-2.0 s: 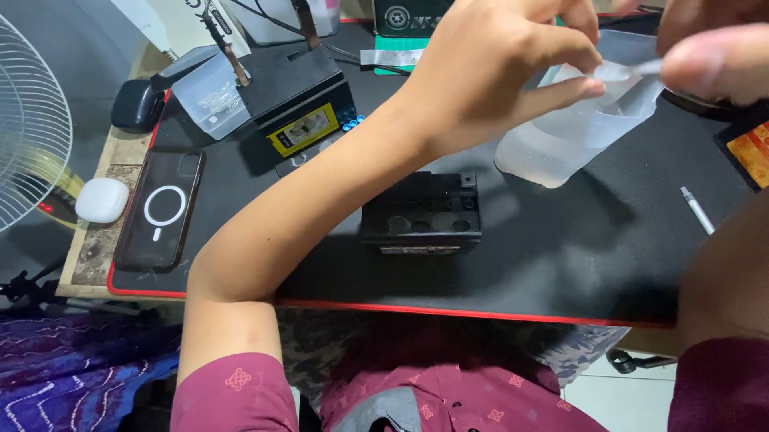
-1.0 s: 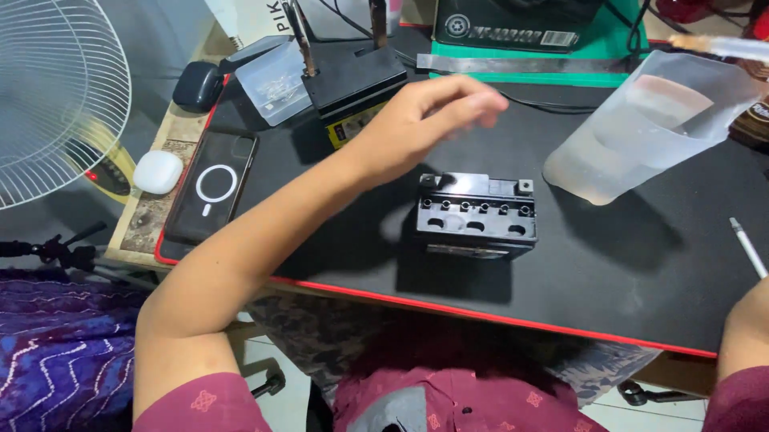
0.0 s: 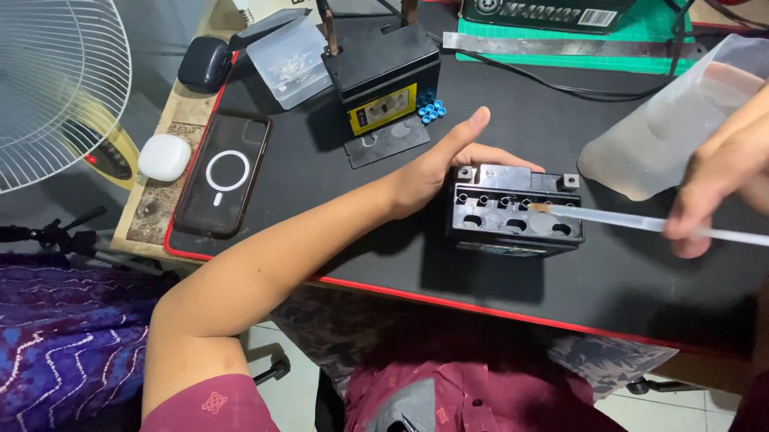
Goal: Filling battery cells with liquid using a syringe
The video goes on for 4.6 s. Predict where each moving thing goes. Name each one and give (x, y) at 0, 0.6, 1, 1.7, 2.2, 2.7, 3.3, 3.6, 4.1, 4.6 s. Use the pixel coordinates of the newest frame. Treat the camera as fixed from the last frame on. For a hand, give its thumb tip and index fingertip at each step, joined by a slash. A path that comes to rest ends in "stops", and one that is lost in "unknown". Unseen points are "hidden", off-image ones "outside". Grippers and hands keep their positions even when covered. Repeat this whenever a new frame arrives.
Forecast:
thin clear plastic syringe: (649, 223) (629, 212) (605, 190) (604, 185) (603, 186) (593, 178) (571, 173) (549, 172) stops
right hand: (669, 205)/(676, 226) (727, 181)/(616, 213) (694, 174)/(583, 194) (688, 138)/(586, 193) (678, 132)/(582, 191) (685, 138)/(576, 187) (688, 152)/(549, 180) (647, 97)/(538, 183) (655, 98)/(544, 181) (652, 112)/(545, 181)

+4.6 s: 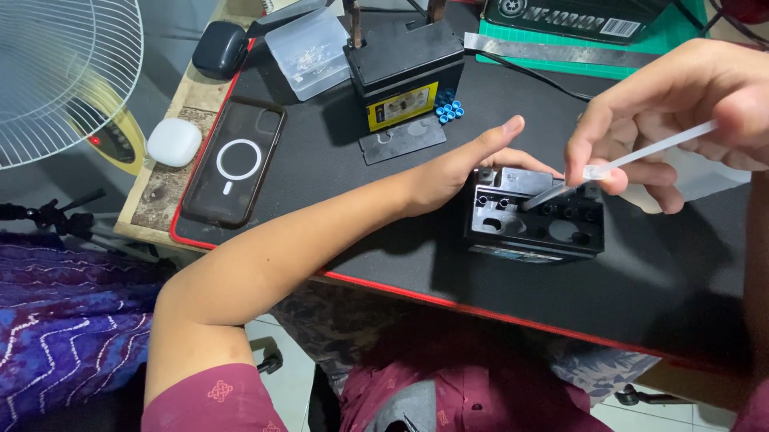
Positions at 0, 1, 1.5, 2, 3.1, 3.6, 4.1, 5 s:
thin clear plastic syringe: (596, 172) (593, 173) (591, 174) (586, 176) (573, 180) (572, 181) (565, 184) (557, 188)
right hand: (731, 108)/(574, 182) (687, 129)/(575, 181) (674, 135)/(574, 182) (640, 140)/(570, 181) (613, 138)/(566, 175) (609, 144)/(567, 178) (599, 154)/(566, 182) (591, 178)/(571, 187)

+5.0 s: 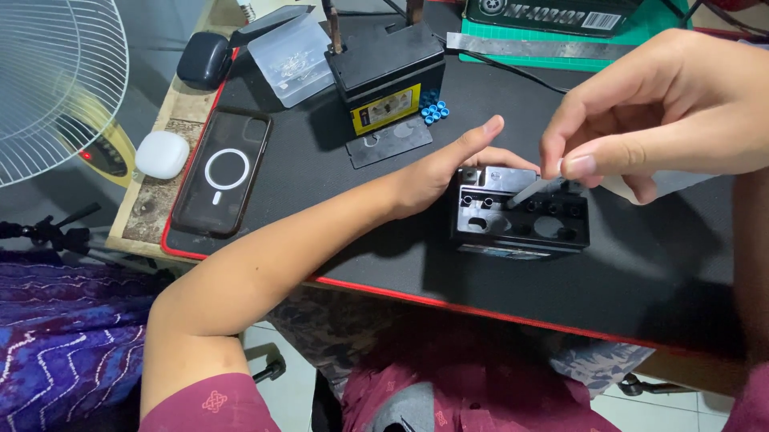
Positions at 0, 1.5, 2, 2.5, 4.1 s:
thin clear plastic syringe: (538, 186) (548, 178) (652, 117) outside outside
left hand: (495, 120)/(542, 179) (497, 121)/(546, 181) (450, 102)/(489, 123) (474, 164)/(487, 154) (748, 215)/outside
right hand: (570, 175)/(551, 184) (583, 147)/(560, 163) unknown

